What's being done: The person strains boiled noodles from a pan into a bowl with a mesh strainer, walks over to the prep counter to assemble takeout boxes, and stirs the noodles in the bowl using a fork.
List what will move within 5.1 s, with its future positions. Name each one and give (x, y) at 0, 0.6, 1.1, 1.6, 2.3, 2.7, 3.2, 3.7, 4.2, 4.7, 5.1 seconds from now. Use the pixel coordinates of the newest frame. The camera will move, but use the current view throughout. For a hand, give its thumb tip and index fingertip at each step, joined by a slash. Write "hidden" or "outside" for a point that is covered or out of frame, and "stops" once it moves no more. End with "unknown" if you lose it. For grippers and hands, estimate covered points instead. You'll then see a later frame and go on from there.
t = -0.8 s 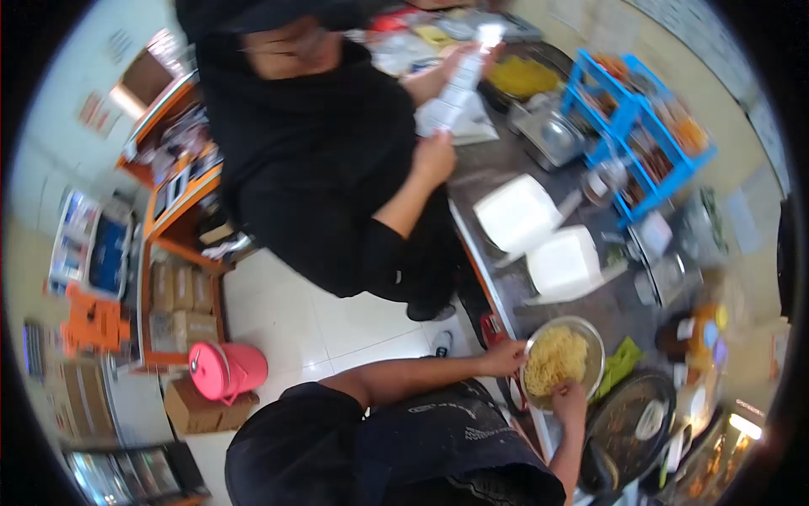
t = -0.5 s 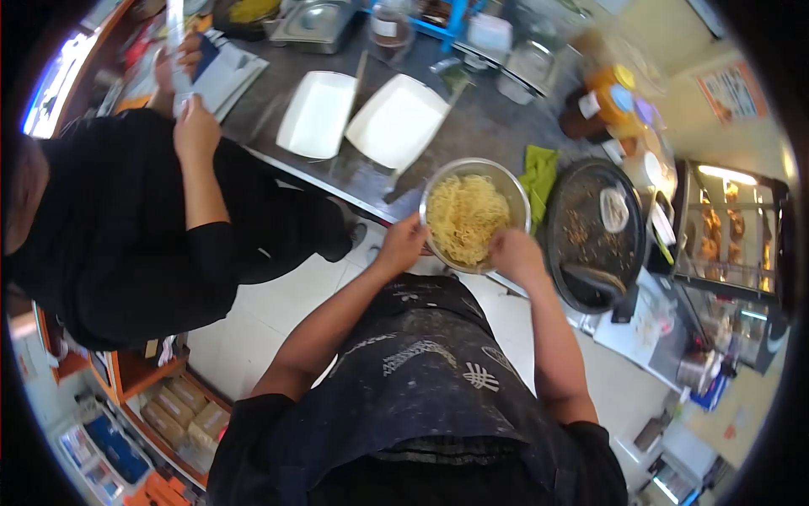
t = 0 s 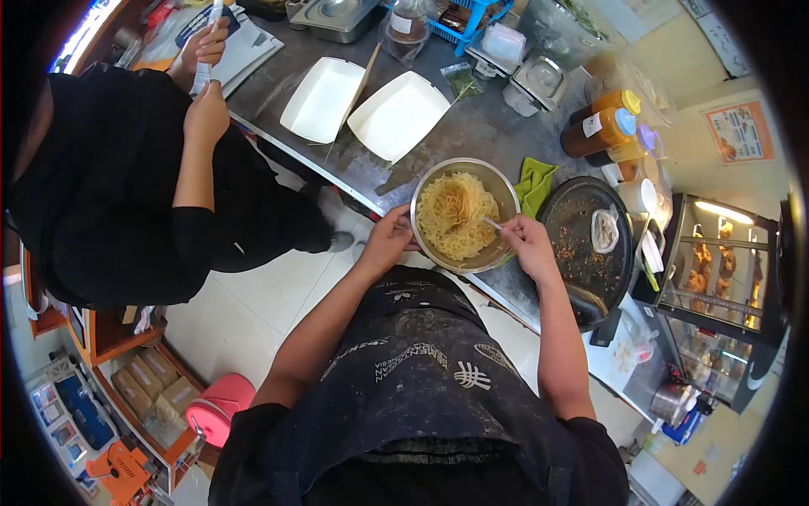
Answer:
metal fork: (490, 223) (486, 246) (501, 273) (496, 267) (493, 237) (475, 252) (471, 223) (507, 222) (505, 222) (493, 231) (484, 237)
cooked yellow noodles: (458, 215) (458, 215) (470, 218) (477, 219) (468, 216) (466, 213) (450, 213) (458, 211) (471, 210) (477, 215) (464, 211)
left hand: (415, 227)/(414, 204) (418, 223)/(414, 210) (419, 219)/(410, 209) (414, 219)/(406, 208) (418, 227)/(412, 218) (417, 227)/(412, 220) (416, 229)/(412, 221) (415, 239)/(412, 215) (408, 241)/(410, 222) stops
right hand: (504, 233)/(505, 234) (500, 266)/(504, 266) (510, 306)/(512, 296) (504, 298)/(506, 289) (511, 257)/(514, 257) (499, 256)/(499, 254) (482, 230)/(488, 228) (512, 225)/(523, 233) (514, 237)/(520, 237) (527, 244)/(532, 242) (497, 246)/(501, 246)

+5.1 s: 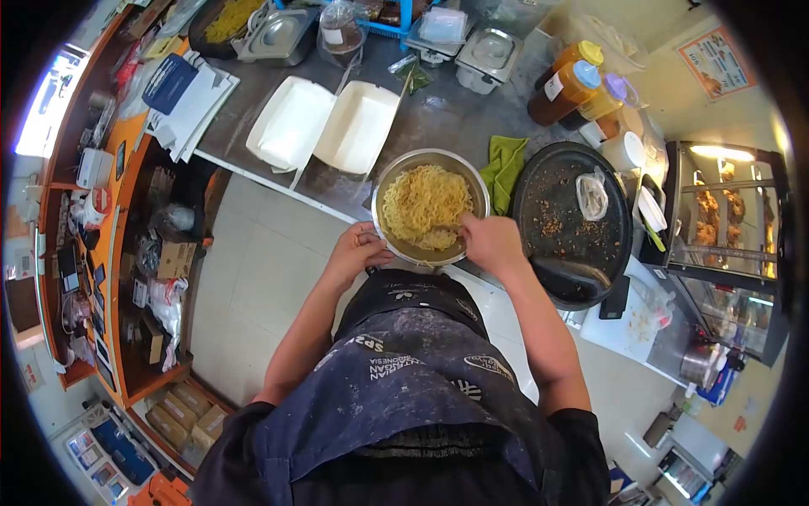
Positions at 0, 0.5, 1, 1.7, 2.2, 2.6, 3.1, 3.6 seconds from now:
metal fork: (453, 228) (457, 257) (455, 240) (451, 251) (443, 246) (454, 240) (461, 218) hidden
right hand: (467, 235)/(472, 234) (480, 253)/(491, 253) (484, 240)/(491, 239) (480, 248)/(489, 244) (476, 245)/(488, 243) (481, 245)/(489, 243) (469, 226)/(476, 223) (455, 210)/(462, 205)

